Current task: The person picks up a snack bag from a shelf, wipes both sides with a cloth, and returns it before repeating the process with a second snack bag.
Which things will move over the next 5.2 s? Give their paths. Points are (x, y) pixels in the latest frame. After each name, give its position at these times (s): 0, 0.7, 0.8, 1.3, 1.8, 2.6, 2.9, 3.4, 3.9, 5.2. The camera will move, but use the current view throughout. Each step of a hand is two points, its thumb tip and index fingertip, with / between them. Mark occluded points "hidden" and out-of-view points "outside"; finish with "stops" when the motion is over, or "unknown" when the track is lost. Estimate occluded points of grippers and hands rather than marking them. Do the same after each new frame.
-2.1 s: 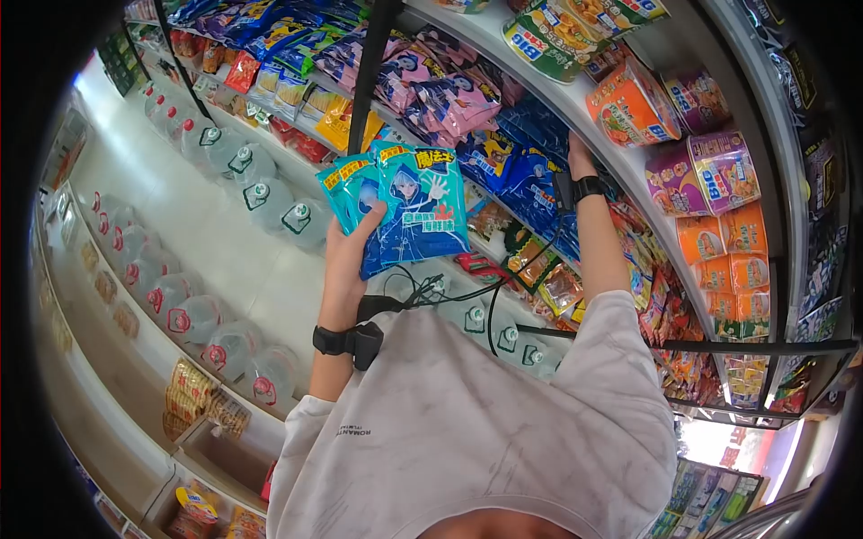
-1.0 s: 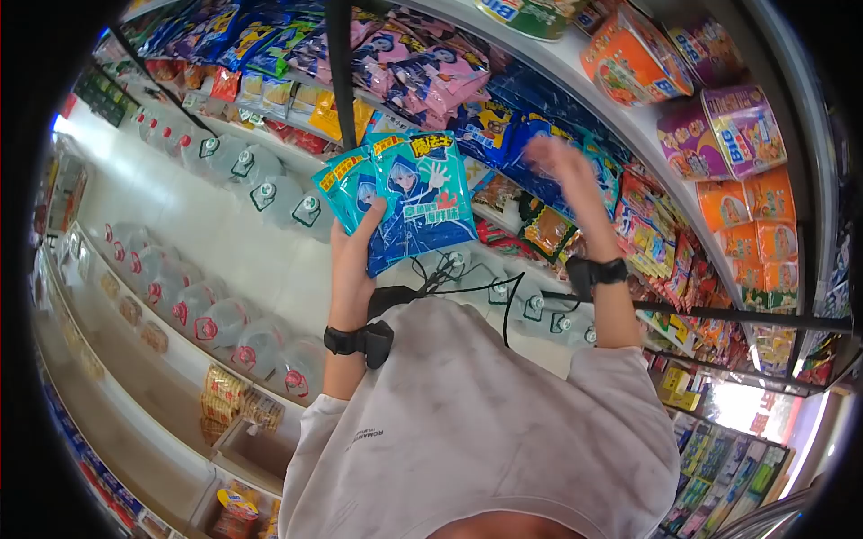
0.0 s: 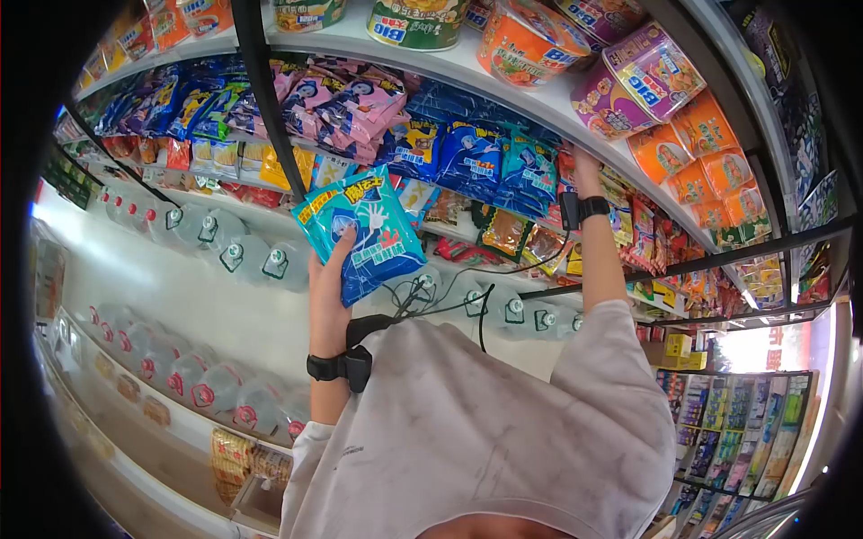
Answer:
teal and blue snack bag: (363, 233) (380, 230) (379, 227) (476, 211) (540, 172) hidden hidden hidden hidden hidden
teal and blue snack bag: hidden hidden hidden (406, 233) (404, 228) (503, 159) (524, 154) (519, 155) (528, 163) (529, 174)
left hand: (349, 234)/(345, 224) (367, 227)/(362, 222) (369, 224)/(363, 218) (427, 218)/(418, 211) (411, 224)/(404, 213) (354, 245)/(359, 227) (276, 258)/(286, 244) (265, 266)/(276, 253) (297, 246)/(310, 238) (288, 251)/(301, 243)
right hand: (576, 134)/(576, 133) (559, 135)/(568, 136) (563, 138)/(568, 138) (512, 228)/(507, 219) (561, 196)/(573, 181) (527, 186)/(524, 179) (542, 123)/(546, 116) (516, 110)/(530, 102) (513, 157)/(529, 140) (490, 215)/(496, 212)

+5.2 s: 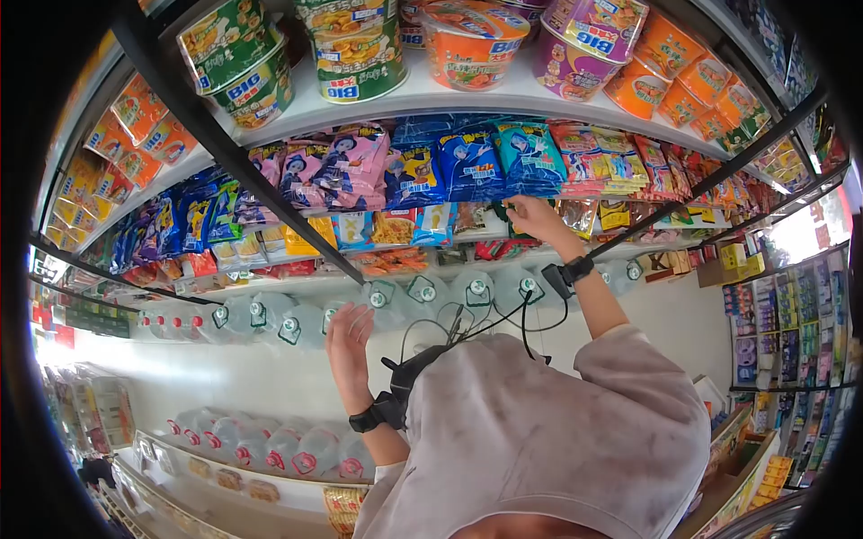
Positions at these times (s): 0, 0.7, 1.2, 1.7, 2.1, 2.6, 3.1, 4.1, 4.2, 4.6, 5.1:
white cloth: hidden hidden hidden outside outside outside outside (594, 366) (575, 368) (567, 359) (601, 364)
left hand: (342, 316)/(350, 304) (331, 318)/(341, 308) (465, 299)/(475, 291) (644, 297)/(640, 301) (665, 307)/(659, 313) (632, 278)/(632, 283) (664, 346)/(661, 346) (595, 382)/(592, 363) (576, 385)/(573, 363) (561, 360)/(546, 339) (599, 361)/(593, 349)
right hand: (509, 212)/(513, 206) (499, 230)/(501, 212) (628, 309)/(626, 301) (685, 403)/(684, 399) (667, 462)/(667, 459) (700, 488)/(707, 500) (711, 528)/(713, 538) (614, 396)/(621, 350) (594, 388)/(592, 351) (589, 345)/(579, 345) (627, 389)/(610, 386)

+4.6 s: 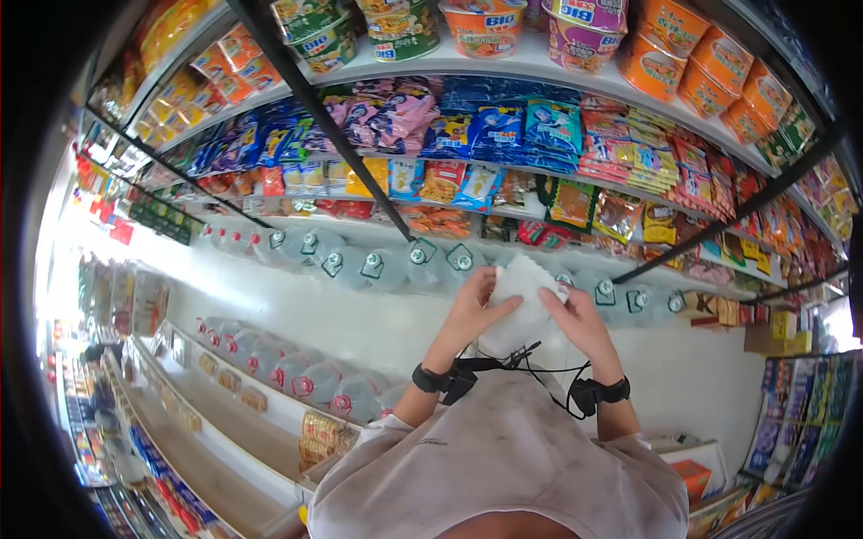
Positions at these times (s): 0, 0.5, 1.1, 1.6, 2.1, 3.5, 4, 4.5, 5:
white cloth: (522, 302) (555, 317) (484, 335) (360, 348) (434, 252) (426, 248) (433, 231) (449, 290) (518, 282)
pink snack bag: (402, 115) (402, 115) (402, 115) (402, 115) (402, 115) (403, 115) (437, 168) (480, 240) (445, 206)
left hand: (515, 300)/(507, 276) (548, 307)/(552, 301) (464, 348)/(466, 329) (355, 358)/(356, 339) (333, 255)/(344, 265) (395, 127)/(410, 132) (412, 195)/(417, 209) (412, 190)/(444, 192) (432, 184)/(451, 185)
right hand: (547, 293)/(542, 295) (576, 354)/(558, 345) (500, 325)/(501, 309) (359, 346)/(363, 328) (440, 248)/(442, 249) (427, 242)/(445, 251) (452, 222)/(460, 216) (465, 261)/(472, 255) (519, 279)/(529, 273)

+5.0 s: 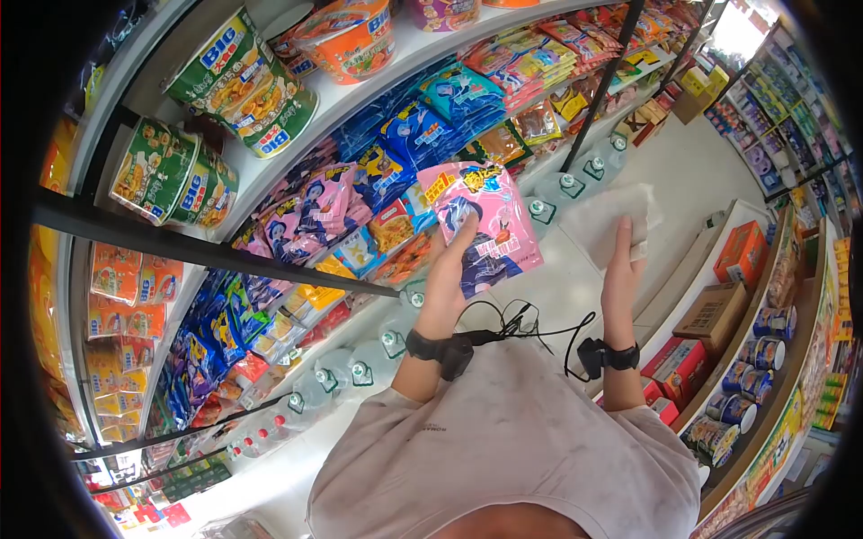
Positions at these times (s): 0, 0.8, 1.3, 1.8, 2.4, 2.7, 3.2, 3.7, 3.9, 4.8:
white cloth: (610, 225) (576, 258) (598, 265) (619, 205) (624, 193) (634, 195) (642, 234) (659, 244) (613, 236) (473, 204)
pink snack bag: (479, 226) (496, 217) (518, 229) (546, 250) (551, 248) (557, 248) (547, 267) (557, 265) (541, 240) (482, 252)
left hand: (471, 215)/(478, 202) (457, 196)/(494, 191) (479, 199)/(513, 198) (519, 214)/(538, 209) (525, 222)/(543, 212) (528, 222)/(547, 212) (535, 251)/(538, 217) (541, 249)/(544, 219) (525, 225)/(527, 194) (444, 210)/(473, 196)
right hand: (609, 223)/(603, 212) (576, 242)/(564, 224) (595, 257)/(587, 241) (601, 215)/(598, 189) (608, 200)/(605, 179) (609, 200)/(616, 177) (609, 241)/(618, 219) (644, 241)/(658, 221) (598, 244)/(621, 208) (460, 236)/(453, 201)

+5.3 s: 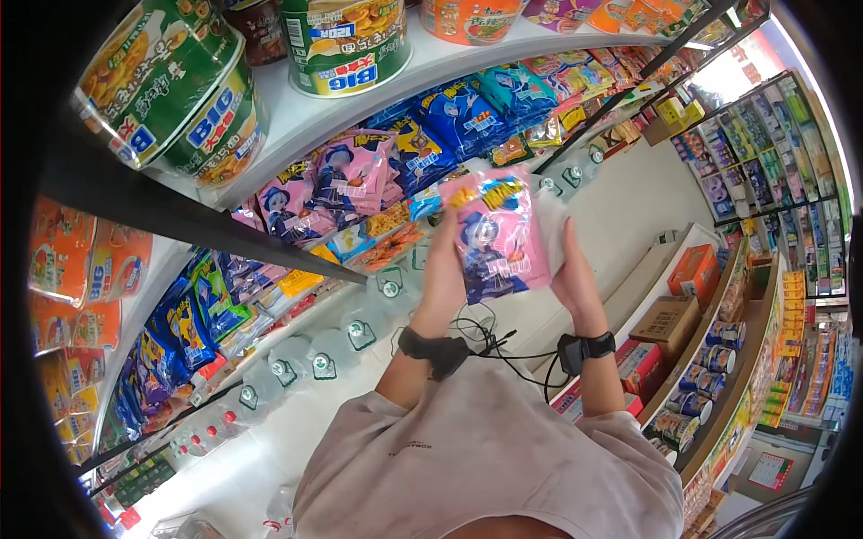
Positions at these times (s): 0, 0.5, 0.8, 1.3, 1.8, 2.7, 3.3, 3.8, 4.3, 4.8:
white cloth: (550, 222) (562, 262) (641, 272) (665, 314) (687, 335) (663, 317) (641, 323) (655, 341) (662, 358) (657, 376)
pink snack bag: (496, 232) (536, 240) (611, 315) (647, 321) (689, 315) (632, 289) (601, 312) (636, 309) (647, 321) (653, 325)
left hand: (447, 209)/(469, 201) (528, 251)/(540, 231) (612, 281)/(624, 269) (664, 309)/(655, 295) (697, 330)/(682, 308) (649, 272)/(646, 266) (611, 319)/(610, 302) (627, 326)/(627, 310) (644, 346)/(644, 332) (655, 348)/(654, 338)
right hand: (557, 225)/(540, 214) (552, 299)/(554, 258) (632, 298)/(634, 265) (660, 323)/(645, 312) (676, 347)/(694, 322) (649, 313)/(647, 301) (654, 319)/(644, 304) (649, 340)/(653, 322) (660, 349)/(663, 334) (666, 361)/(670, 348)

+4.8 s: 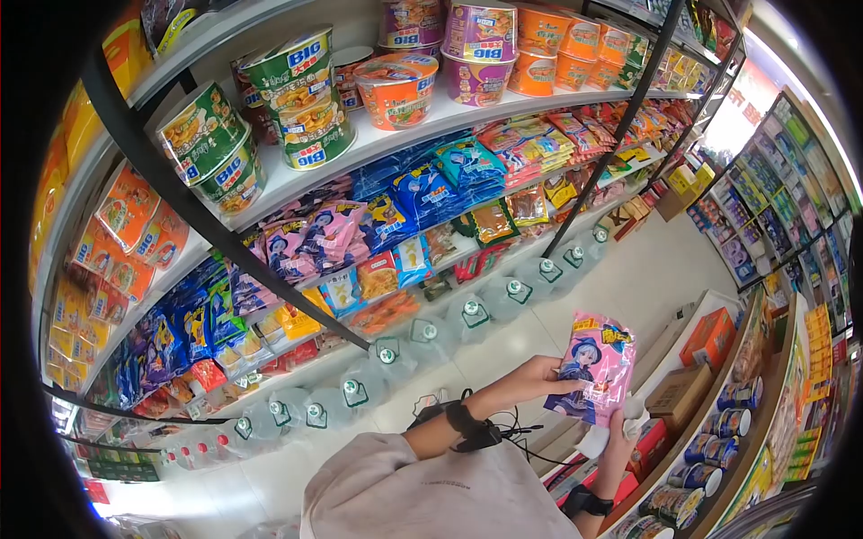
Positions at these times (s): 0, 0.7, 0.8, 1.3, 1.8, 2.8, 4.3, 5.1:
white cloth: (611, 430) (593, 419) (591, 420) (563, 417) (558, 423) outside (590, 349) (528, 321)
pink snack bag: (592, 368) (591, 357) (587, 359) (585, 358) (588, 362) (710, 514) hidden hidden
left hand: (580, 386)/(587, 378) (576, 386)/(585, 365) (574, 384)/(583, 367) (573, 376)/(581, 367) (574, 367)/(579, 355) (660, 458)/(656, 455) (378, 346)/(371, 339) (318, 257)/(313, 242)
right hand: (619, 411)/(628, 399) (608, 401)/(614, 385) (603, 399)/(615, 384) (576, 405)/(588, 389) (575, 413)/(588, 397) outside/(690, 536) (604, 345)/(606, 332) (542, 310)/(539, 300)

